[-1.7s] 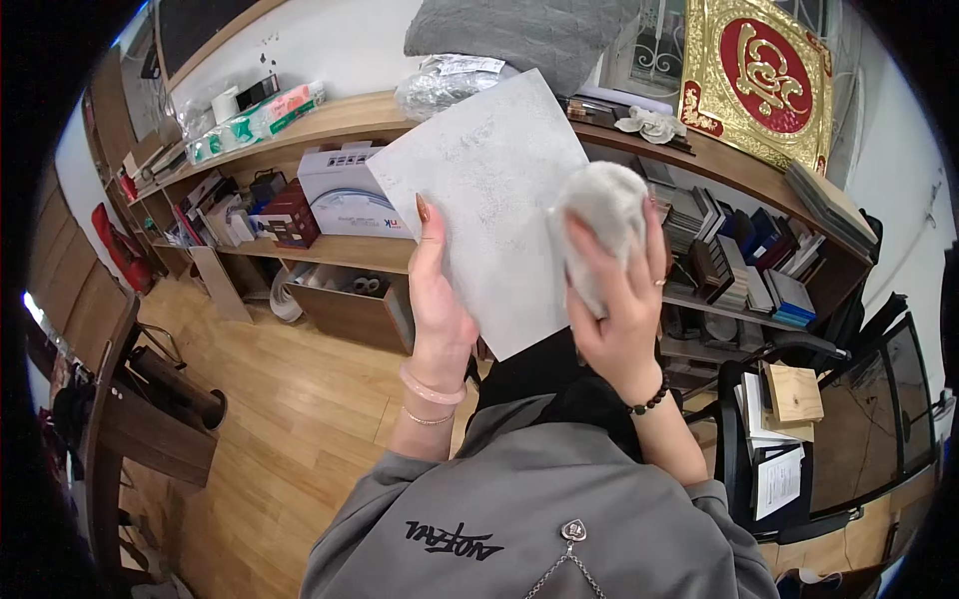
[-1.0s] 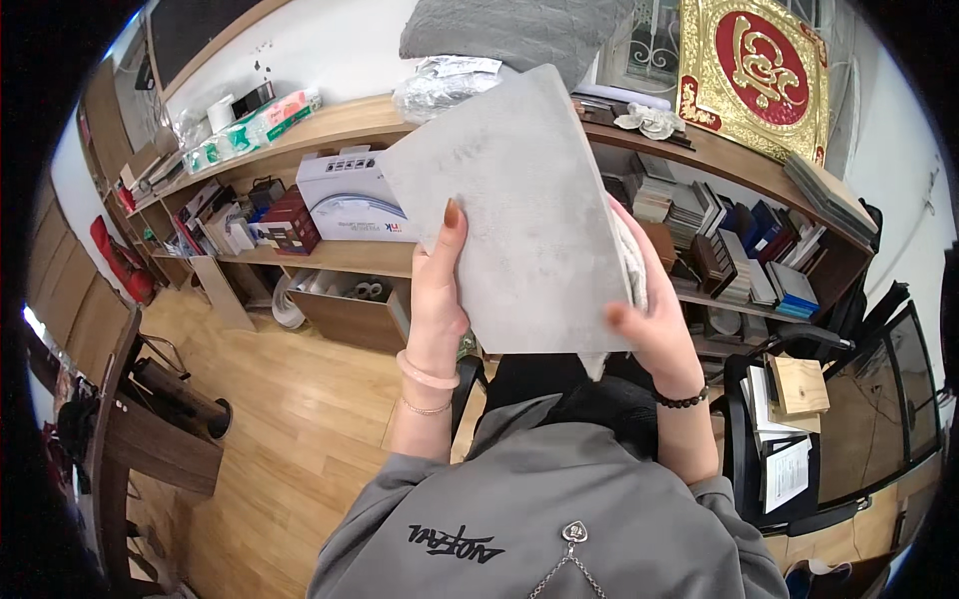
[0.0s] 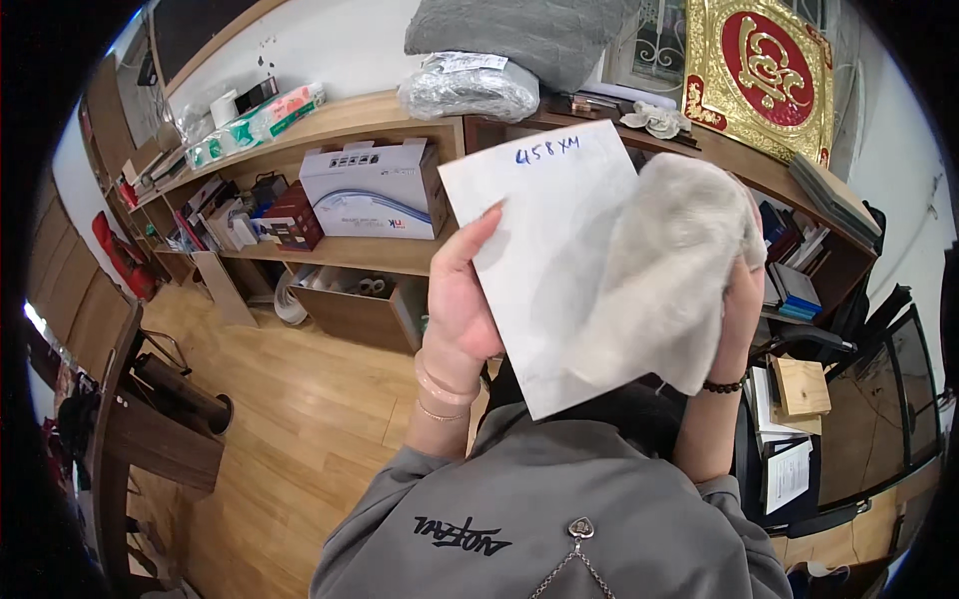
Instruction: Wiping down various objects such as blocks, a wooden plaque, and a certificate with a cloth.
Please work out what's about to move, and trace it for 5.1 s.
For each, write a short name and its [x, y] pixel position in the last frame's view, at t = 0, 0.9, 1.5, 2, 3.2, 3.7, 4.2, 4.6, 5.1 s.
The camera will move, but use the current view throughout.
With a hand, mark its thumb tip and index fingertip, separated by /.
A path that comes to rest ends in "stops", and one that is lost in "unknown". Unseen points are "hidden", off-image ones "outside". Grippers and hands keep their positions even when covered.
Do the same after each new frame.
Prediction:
light grey block marked 458XM: [557, 262] [535, 260] [541, 269] [533, 268] [557, 282] [581, 318] [577, 311] [567, 301] [541, 289]
off-white wiping cloth: [674, 270] [561, 275] [565, 306] [557, 297] [689, 184] [529, 233] [574, 218] [586, 158] [603, 177]
left hand: [476, 205]/[526, 187] [506, 238]/[534, 208] [487, 265]/[520, 245] [496, 264]/[530, 239] [518, 272]/[547, 254] [523, 275]/[579, 250] [540, 297]/[576, 268] [518, 294]/[552, 266] [481, 243]/[515, 204]
right hand: [728, 246]/[732, 194] [603, 311]/[608, 236] outside [613, 469]/[619, 422] [711, 95]/[700, 71] [551, 267]/[527, 194] [545, 191]/[540, 151] [598, 171]/[592, 132] [619, 278]/[579, 243]

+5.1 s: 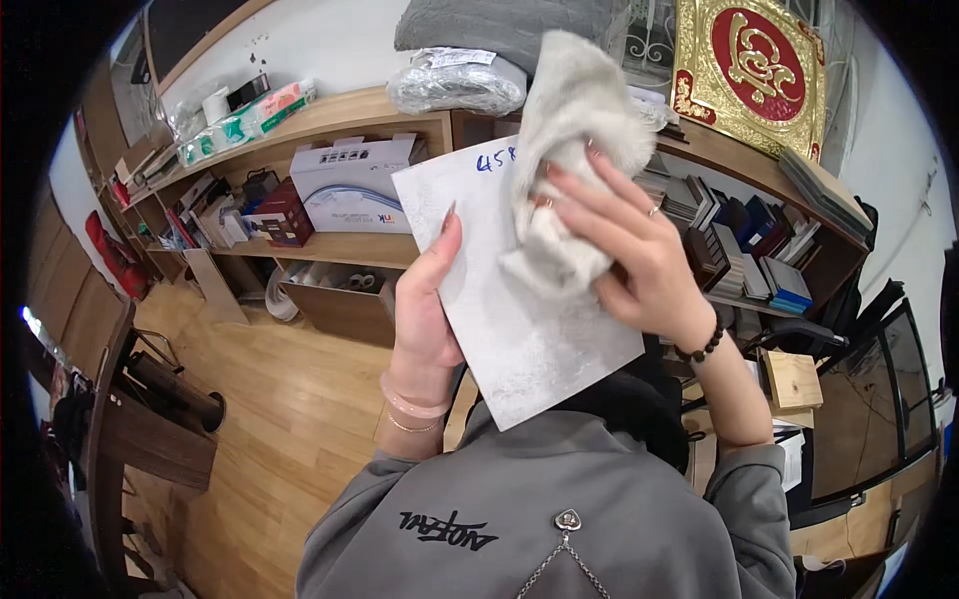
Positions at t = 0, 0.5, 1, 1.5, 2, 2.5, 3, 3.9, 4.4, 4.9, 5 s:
light grey block marked 458XM: [517, 277] [539, 268] [530, 268] [526, 268] [519, 269] [512, 269] [471, 234] [505, 265] [478, 243] [432, 224] [438, 226]
off-white wiping cloth: [577, 165] [532, 316] [528, 316] [529, 314] [525, 314] [521, 313] [543, 268] [584, 236] [609, 277] [620, 245] [559, 291]
left hand: [457, 232]/[491, 194] [459, 248]/[495, 227] stops
right hand: [597, 265]/[553, 230] outside outside outside outside [764, 264]/[711, 364] [512, 328]/[518, 236] [581, 171]/[576, 141] [620, 217]/[601, 206] [667, 229]/[629, 203] [623, 246]/[584, 221]

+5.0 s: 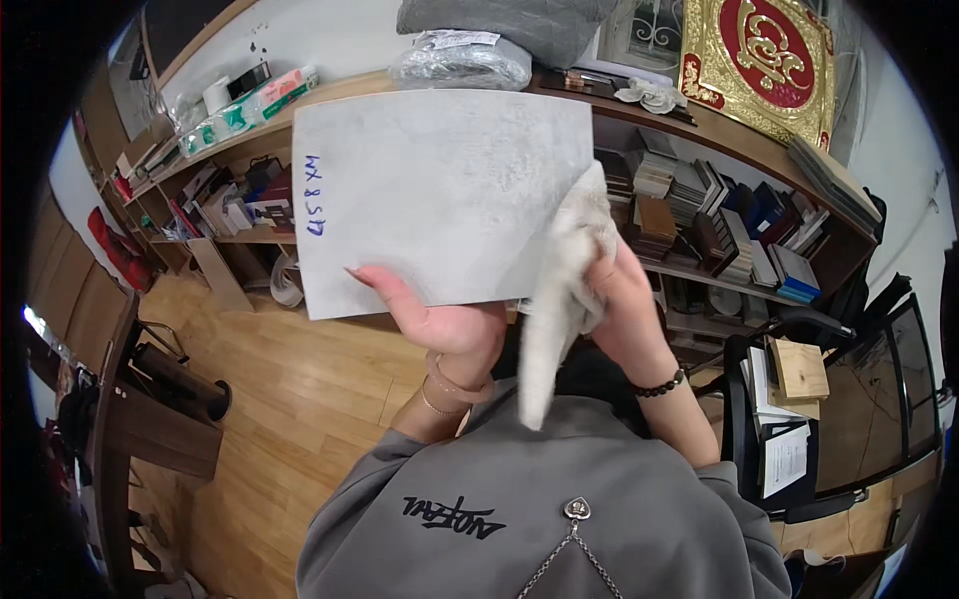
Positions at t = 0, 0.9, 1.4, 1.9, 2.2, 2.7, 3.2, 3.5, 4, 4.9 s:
light grey block marked 458XM: [447, 198] [542, 222] [528, 166] [548, 185] [559, 187] [565, 167] stops
off-white wiping cloth: [569, 270] [600, 293] [624, 333] [621, 332] [622, 333] [621, 326] [707, 334] [773, 454] [740, 498] [768, 477]
left hand: [359, 258]/[380, 187] [536, 218]/[532, 211] [535, 179]/[528, 179] [558, 179]/[550, 176] [572, 184]/[559, 174] [561, 177]/[542, 163] [691, 153]/[723, 141] [704, 150]/[738, 134] [679, 150]/[713, 118] [648, 214]/[674, 207]
right hand: [635, 224]/[595, 199] [614, 251]/[601, 262] [635, 312]/[619, 310] [633, 312]/[620, 310] [632, 313]/[618, 310] [633, 306]/[617, 304] [717, 309]/[702, 302] [793, 428]/[787, 419] [765, 481]/[758, 472] [792, 479]/[788, 464]

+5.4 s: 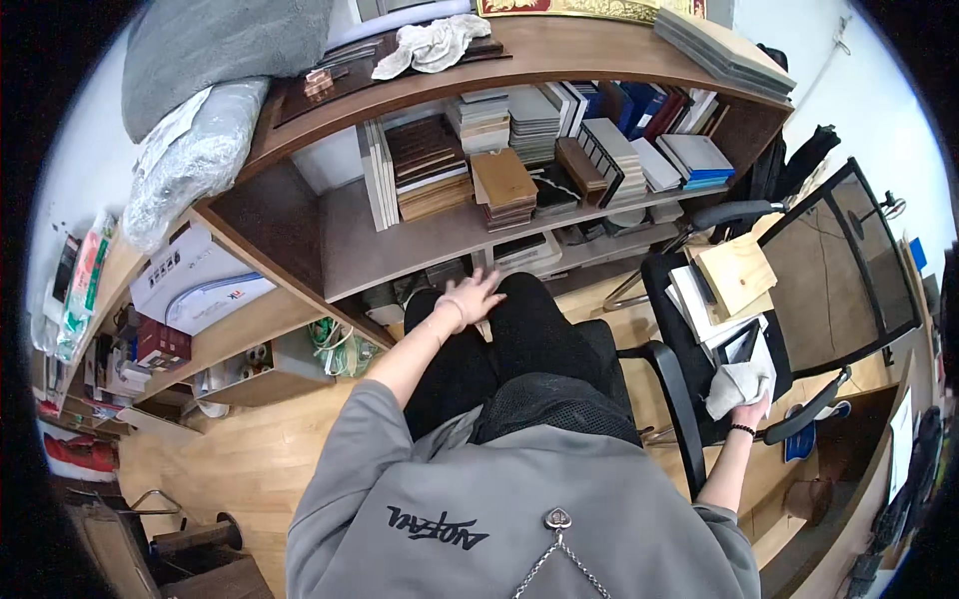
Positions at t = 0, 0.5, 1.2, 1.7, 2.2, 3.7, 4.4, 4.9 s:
off-white wiping cloth: [736, 388] [732, 385] [653, 359] [628, 243] [482, 402] [742, 398] [733, 412] [730, 413]
dark board with certificate label: [758, 364] [777, 273] [475, 386] [471, 443] [446, 401] [731, 382] [678, 286] [726, 276]
black Sherwin-Williams plaque: hidden hidden hidden hidden [417, 383] [712, 311] [743, 373] [743, 381]
left hand: [508, 302]/[510, 276] [493, 305]/[495, 283] [337, 414]/[414, 362] [462, 477]/[467, 391] [483, 450]/[458, 394] [646, 388]/[687, 392] [622, 274]/[638, 282] [700, 264]/[711, 280]
right hand: [766, 383]/[757, 369] [777, 345]/[765, 330] [609, 290]/[570, 273] [721, 193]/[684, 158] [476, 391]/[453, 345] [754, 348]/[744, 339] [768, 385]/[760, 382] [764, 389]/[754, 394]

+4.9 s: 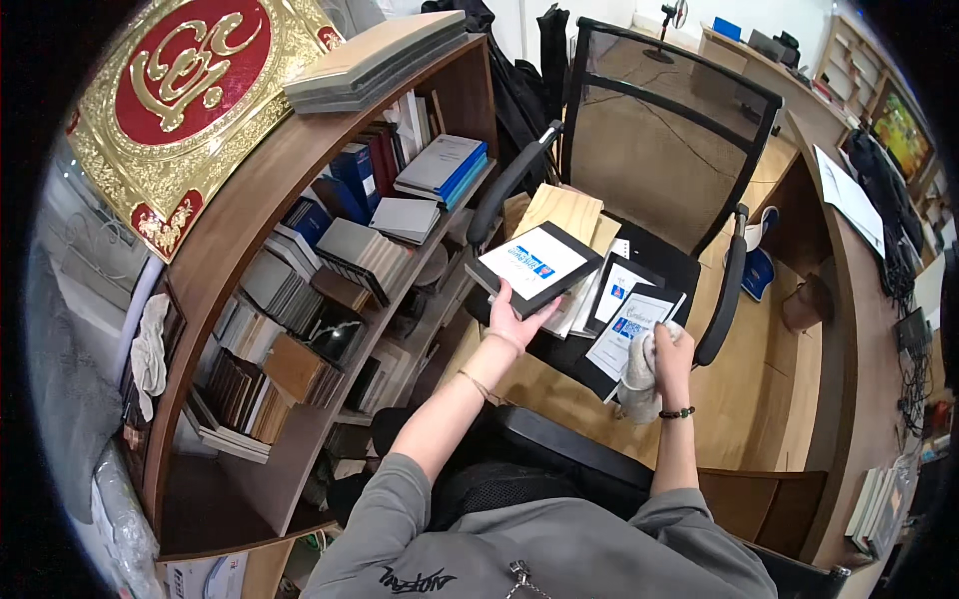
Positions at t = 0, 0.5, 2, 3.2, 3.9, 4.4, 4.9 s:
off-white wiping cloth: [643, 374] [653, 374] [260, 526] [257, 564] [290, 516] [317, 479] [272, 444]
black Sherwin-Williams plaque: [632, 335] [595, 330] [262, 530] [196, 548] [284, 504] [247, 510] [249, 433]
left hand: [502, 275]/[529, 273] [505, 285]/[524, 313] [265, 582]/[267, 529] [209, 592]/[197, 541] [267, 565]/[274, 541] [254, 555]/[256, 534] [340, 513]/[303, 497]
right hand: [660, 324]/[654, 336] [658, 317]/[644, 316] [290, 534]/[235, 518] [301, 587]/[248, 576] [305, 457]/[279, 448] [280, 478]/[264, 434] [271, 449]/[266, 428]

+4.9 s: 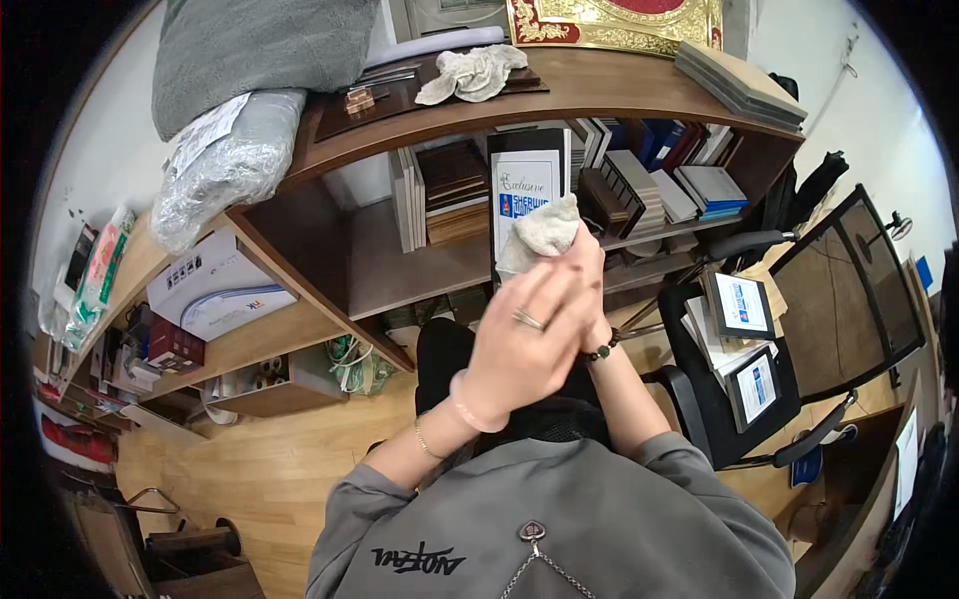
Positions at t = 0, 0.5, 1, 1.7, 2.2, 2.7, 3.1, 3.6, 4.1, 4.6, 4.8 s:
off-white wiping cloth: [539, 234] [549, 248] [565, 250] [569, 254] [570, 241] [556, 255] [555, 257] [554, 260] [573, 272] [568, 278] [534, 317]
black Sherwin-Williams plaque: [529, 207] [537, 211] [558, 202] [561, 210] [551, 214] [539, 217] [537, 218] [536, 222] [548, 219] [495, 307] [483, 303]
left hand: [579, 330]/[580, 288] [617, 382]/[622, 339] [630, 421]/[643, 376] [608, 422]/[636, 385] [586, 375]/[623, 327] [599, 412]/[637, 372] [586, 413]/[623, 377] [584, 446]/[631, 435] [520, 312]/[489, 216] [435, 324]/[455, 314] [424, 320]/[445, 311]
right hand: [540, 236]/[544, 218] [553, 239]/[561, 224] [562, 232]/[574, 217] [567, 235]/[581, 219] [566, 239]/[578, 228] [556, 249]/[569, 233] [551, 250]/[565, 230] [547, 250]/[559, 230] [577, 250]/[576, 224] [564, 266]/[564, 238] [540, 284]/[536, 270]

